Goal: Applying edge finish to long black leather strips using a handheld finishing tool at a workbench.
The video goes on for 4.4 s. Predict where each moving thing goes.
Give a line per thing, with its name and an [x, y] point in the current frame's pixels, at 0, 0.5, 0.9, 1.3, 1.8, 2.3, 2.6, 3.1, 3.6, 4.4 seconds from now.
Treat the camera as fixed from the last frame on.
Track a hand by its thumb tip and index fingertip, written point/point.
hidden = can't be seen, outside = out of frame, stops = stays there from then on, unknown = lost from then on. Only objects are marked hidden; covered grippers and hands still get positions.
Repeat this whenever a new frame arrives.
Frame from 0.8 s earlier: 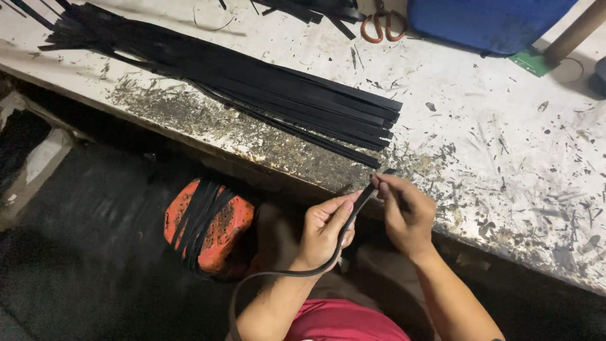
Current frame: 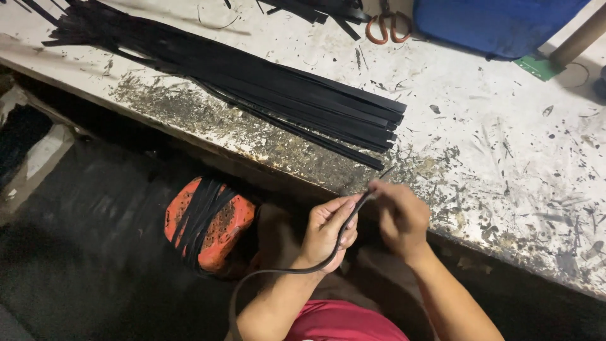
right hand: [371, 203]/[362, 194] [361, 204]/[354, 195] [364, 196]/[359, 194] [389, 190]/[385, 180] [357, 213]/[352, 204] [370, 193]/[363, 187] [367, 195]/[360, 189] [358, 210]/[350, 204] [366, 212]/[353, 201] [362, 200]/[353, 189]

